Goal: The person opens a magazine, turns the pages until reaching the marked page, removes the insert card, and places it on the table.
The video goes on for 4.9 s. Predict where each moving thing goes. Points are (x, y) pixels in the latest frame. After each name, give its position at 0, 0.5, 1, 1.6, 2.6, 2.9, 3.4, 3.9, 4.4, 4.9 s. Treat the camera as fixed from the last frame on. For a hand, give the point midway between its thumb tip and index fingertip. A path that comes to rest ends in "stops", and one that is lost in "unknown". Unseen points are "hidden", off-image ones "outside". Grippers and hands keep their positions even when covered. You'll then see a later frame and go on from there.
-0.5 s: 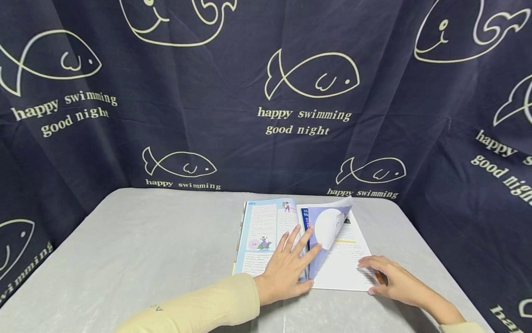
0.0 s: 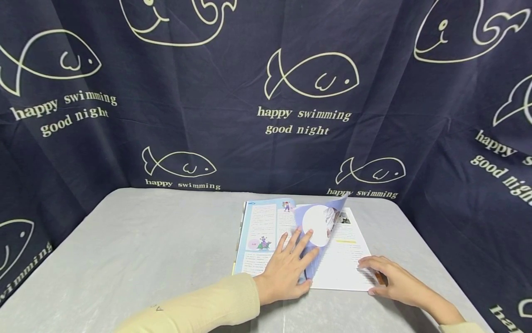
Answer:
left hand: (320, 265) (322, 268) (318, 268) (320, 271) (318, 272) (318, 274) (315, 277) (315, 277) (318, 277) (320, 277)
right hand: (369, 281) (371, 282) (372, 284) (374, 284) (376, 284) (376, 283) (374, 280) (376, 275) (375, 268) (373, 263)

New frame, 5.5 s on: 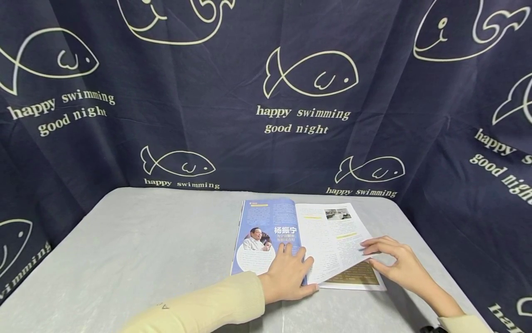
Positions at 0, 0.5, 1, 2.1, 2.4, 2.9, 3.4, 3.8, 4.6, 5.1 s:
left hand: (319, 276) (318, 273) (317, 272) (321, 264) (324, 265) (320, 264) (319, 265) (319, 267) (313, 265) (313, 267)
right hand: (372, 259) (373, 253) (376, 245) (370, 250) (365, 250) (363, 246) (360, 241) (358, 236) (355, 227) (352, 226)

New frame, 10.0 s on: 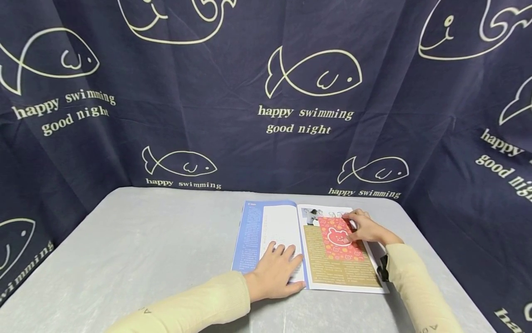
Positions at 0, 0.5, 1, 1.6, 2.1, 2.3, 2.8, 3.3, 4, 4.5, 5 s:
red patterned card with bear drawing: (340, 238) (340, 238) (341, 237) (342, 237) (342, 237) (343, 236) (344, 235) (346, 234) (357, 233) (370, 236) (387, 242)
right hand: (350, 231) (351, 230) (351, 226) (354, 225) (356, 224) (356, 224) (358, 222) (361, 220) (373, 219) (388, 223) (403, 229)

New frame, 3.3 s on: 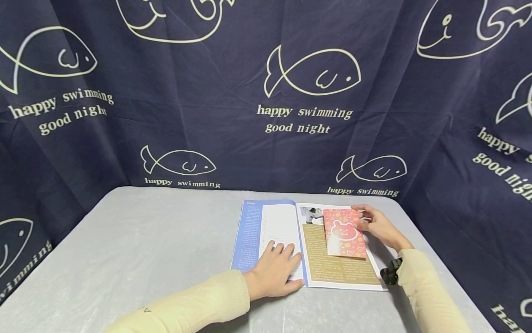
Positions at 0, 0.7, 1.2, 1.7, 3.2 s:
red patterned card with bear drawing: (345, 232) (355, 231) (369, 234) (385, 240) (389, 248)
right hand: (360, 218) (372, 217) (386, 221) (401, 227) (403, 231)

